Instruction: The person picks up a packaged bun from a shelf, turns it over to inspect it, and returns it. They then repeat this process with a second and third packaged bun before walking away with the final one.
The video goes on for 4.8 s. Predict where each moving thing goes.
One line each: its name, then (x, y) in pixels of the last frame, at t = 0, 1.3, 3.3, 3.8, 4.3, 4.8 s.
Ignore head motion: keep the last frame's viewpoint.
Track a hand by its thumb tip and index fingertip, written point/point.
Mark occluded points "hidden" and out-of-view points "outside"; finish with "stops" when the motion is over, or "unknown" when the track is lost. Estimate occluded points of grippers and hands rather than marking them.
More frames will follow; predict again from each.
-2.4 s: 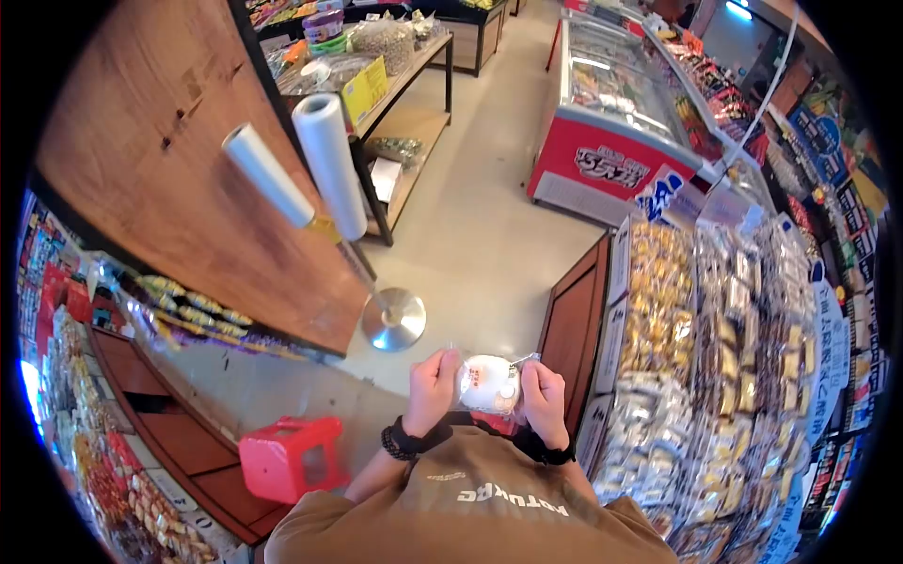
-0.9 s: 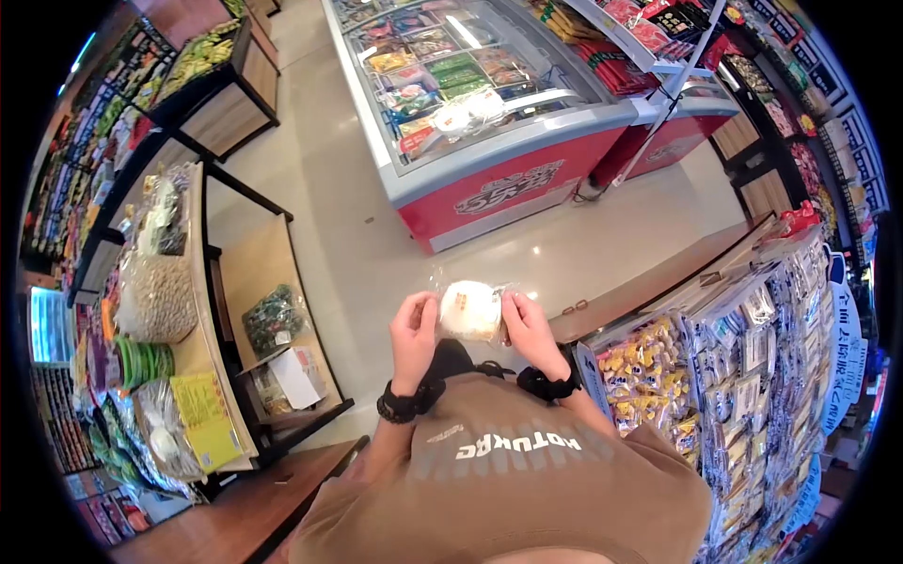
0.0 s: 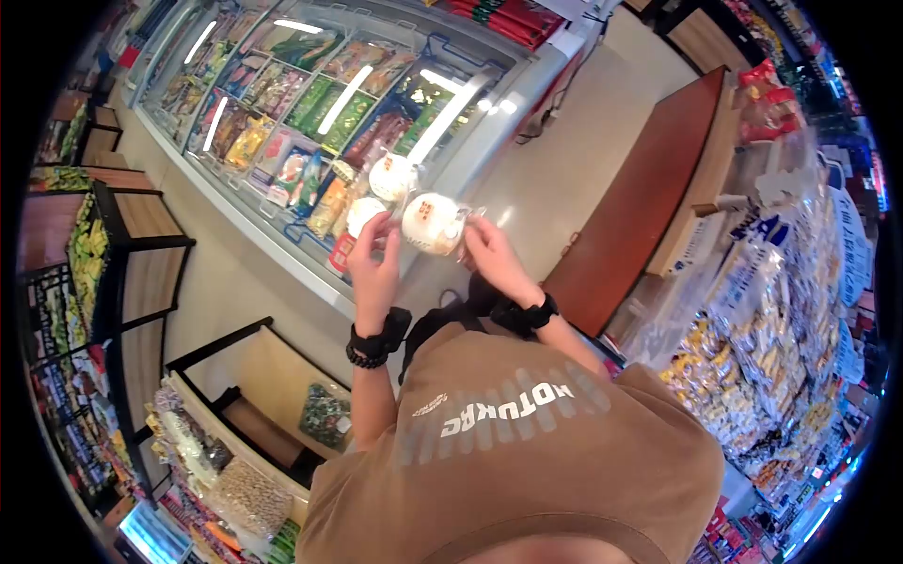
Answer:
white bun in clear wrapper: (433, 224) (417, 144) hidden hidden hidden hidden
left hand: (395, 228)/(388, 209) (336, 229)/(316, 226) (467, 208)/(470, 186) (572, 471)/(583, 463) (642, 490)/(644, 483) (675, 499)/(675, 497)
right hand: (466, 226)/(455, 220) (462, 149)/(461, 153) (543, 389)/(542, 379) (589, 484)/(593, 476) (619, 493)/(618, 488) (656, 499)/(657, 495)

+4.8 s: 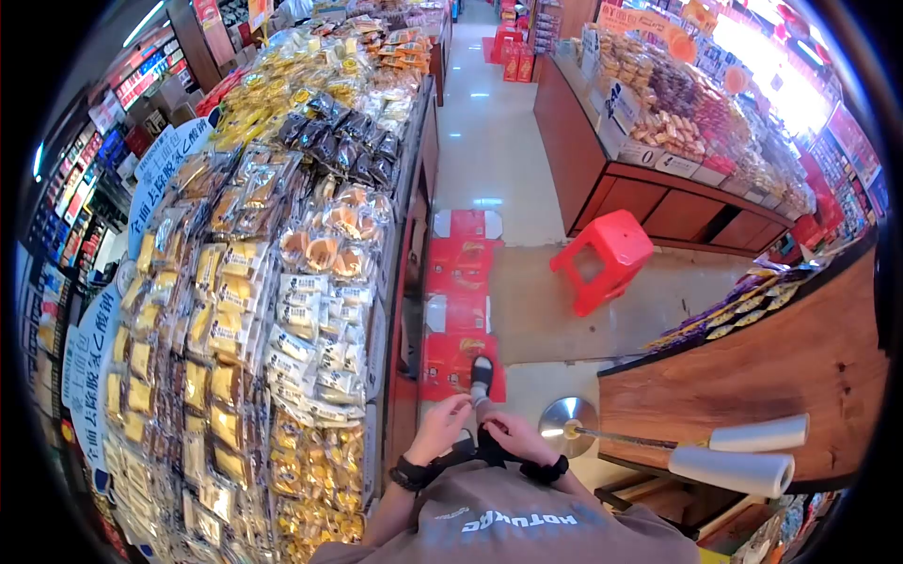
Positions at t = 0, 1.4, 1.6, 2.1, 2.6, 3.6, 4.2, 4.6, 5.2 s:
white bun in clear wrapper: hidden (393, 96) (393, 96) (393, 96) (402, 88) (476, 169) (510, 284) (514, 384) outside
left hand: (469, 404)/(469, 393) (444, 112)/(442, 112) (430, 102)/(429, 102) (387, 88)/(382, 85) (393, 77)/(385, 79) (494, 169)/(495, 169) (540, 286)/(536, 282) (546, 397)/(539, 391) outside
right hand: (491, 421)/(486, 414) (466, 121)/(466, 124) (441, 96)/(439, 99) (413, 87)/(410, 94) (407, 85)/(405, 90) (457, 165)/(462, 169) (484, 290)/(491, 278) (495, 392)/(497, 374) outside/(505, 563)

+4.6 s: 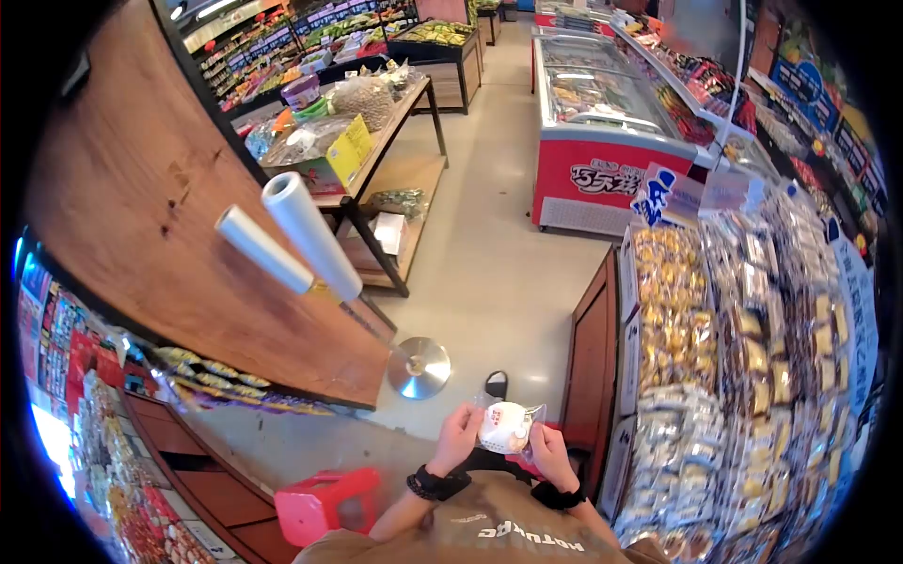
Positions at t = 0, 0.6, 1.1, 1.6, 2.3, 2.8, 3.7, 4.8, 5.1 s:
white bun in clear wrapper: (505, 427) (516, 236) (530, 145) (592, 121) (630, 128) (632, 117) hidden hidden hidden
left hand: (478, 407)/(481, 415) (498, 215)/(497, 223) (514, 136)/(511, 144) (587, 105)/(585, 108) (628, 116)/(629, 118) (633, 112)/(637, 109) (572, 203)/(573, 211) (558, 451)/(552, 458) (532, 551)/(526, 556)
right hand: (530, 423)/(522, 440) (537, 228)/(536, 245) (549, 133)/(549, 144) (601, 124)/(598, 129) (638, 116)/(636, 120) (621, 157)/(619, 158) (561, 235)/(564, 238) (526, 463)/(529, 464) (504, 552)/(510, 551)

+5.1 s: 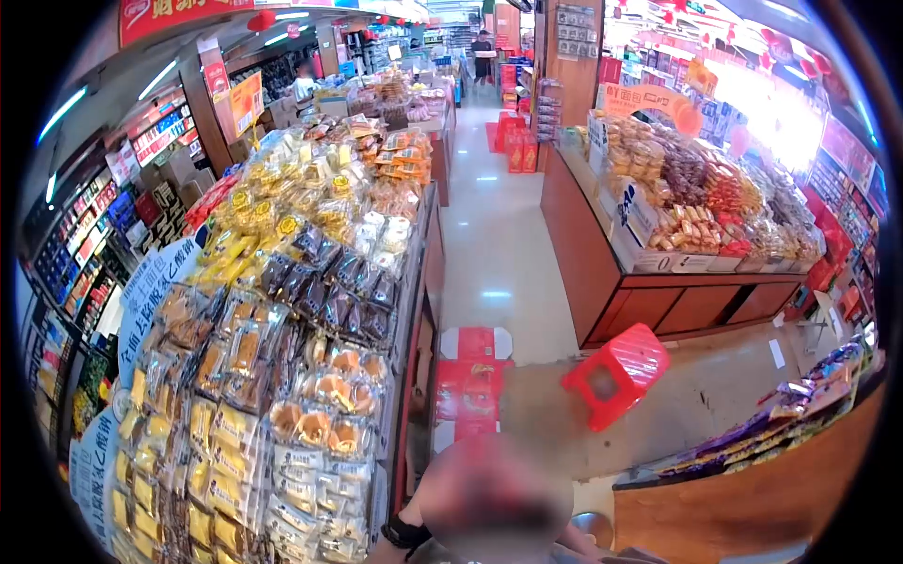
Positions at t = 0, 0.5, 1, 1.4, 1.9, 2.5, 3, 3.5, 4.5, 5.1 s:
white bun in clear wrapper: hidden hidden (394, 235) (394, 235) (394, 236) (411, 233) (471, 267) (507, 351) (503, 559) outside
left hand: (466, 469)/(469, 460) (464, 369)/(468, 367) (431, 252)/(431, 249) (405, 248)/(399, 247) (387, 240)/(378, 249) (408, 244)/(407, 243) (475, 287)/(473, 289) (524, 375)/(519, 379) outside outside
right hand: (487, 457)/(481, 456) (482, 372)/(477, 374) (443, 249)/(442, 253) (415, 228)/(413, 229) (400, 228)/(399, 231) (402, 232)/(397, 239) (449, 270)/(456, 277) (483, 366)/(496, 368) (470, 563)/(481, 550) outside

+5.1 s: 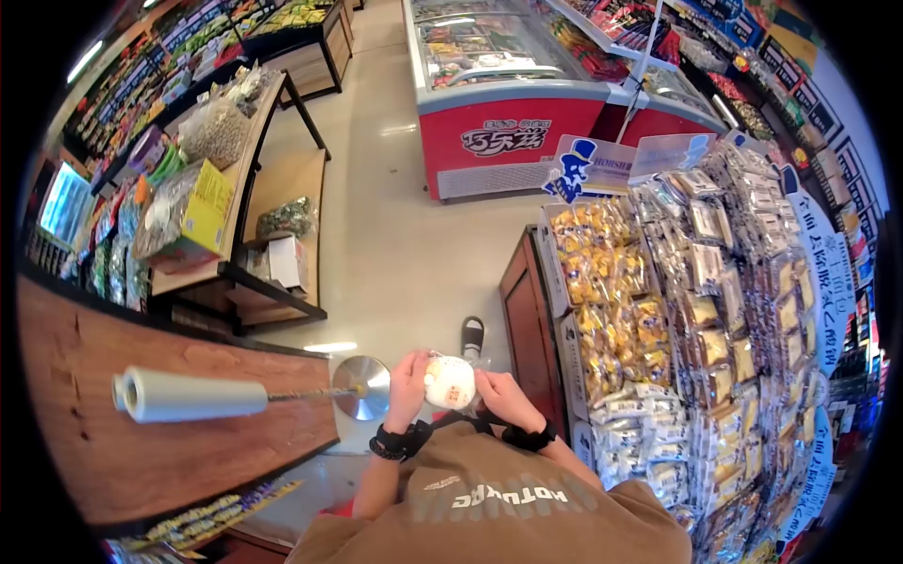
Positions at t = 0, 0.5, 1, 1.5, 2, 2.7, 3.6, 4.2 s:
white bun in clear wrapper: (449, 382) (439, 203) (427, 110) (448, 55) (502, 40) (536, 45) (536, 28) hidden
left hand: (423, 351)/(435, 354) (408, 202)/(417, 211) (413, 122)/(420, 131) (442, 68)/(447, 74) (489, 49)/(493, 47) (540, 60)/(539, 54) (517, 68)/(519, 72) (484, 156)/(481, 162)
right hand: (477, 370)/(473, 386) (455, 214)/(452, 234) (446, 130)/(445, 149) (464, 81)/(459, 92) (505, 69)/(501, 74) (542, 60)/(543, 66) (502, 83)/(506, 87) (452, 173)/(462, 182)

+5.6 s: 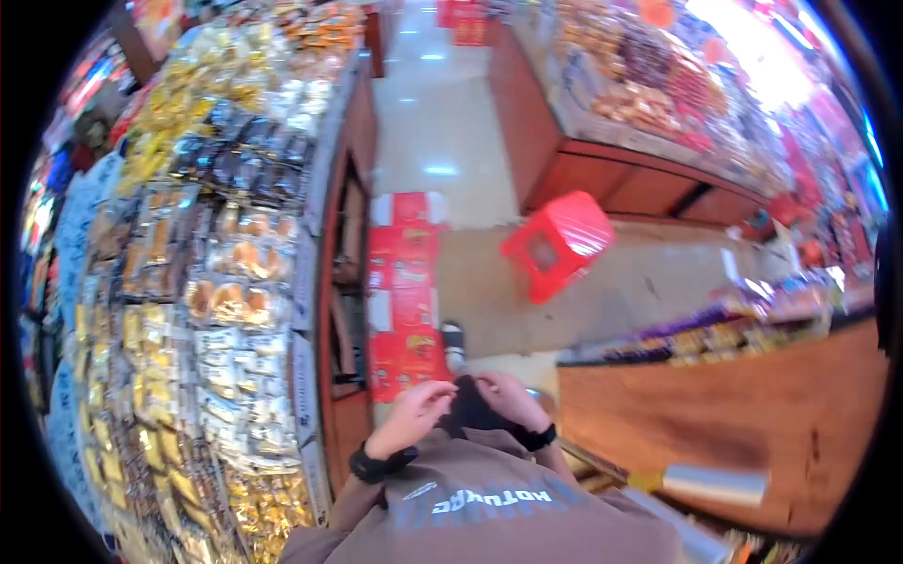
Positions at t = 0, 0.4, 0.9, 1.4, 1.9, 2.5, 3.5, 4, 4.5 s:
white bun in clear wrapper: hidden (312, 107) (312, 107) (312, 107) (312, 107) (315, 96) (381, 101) (400, 148) (371, 225)
left hand: (447, 396)/(452, 388) (450, 229)/(450, 220) (422, 161)/(424, 156) (350, 93)/(350, 90) (325, 95)/(314, 94) (315, 93)/(299, 101) (376, 90)/(373, 100) (412, 144)/(415, 145) (380, 227)/(380, 227)
right hand: (480, 380)/(475, 374) (467, 229)/(463, 229) (429, 163)/(424, 163) (369, 89)/(368, 92) (337, 79)/(335, 80) (314, 79)/(316, 82) (361, 93)/(358, 102) (369, 151)/(381, 151) (331, 238)/(346, 235)

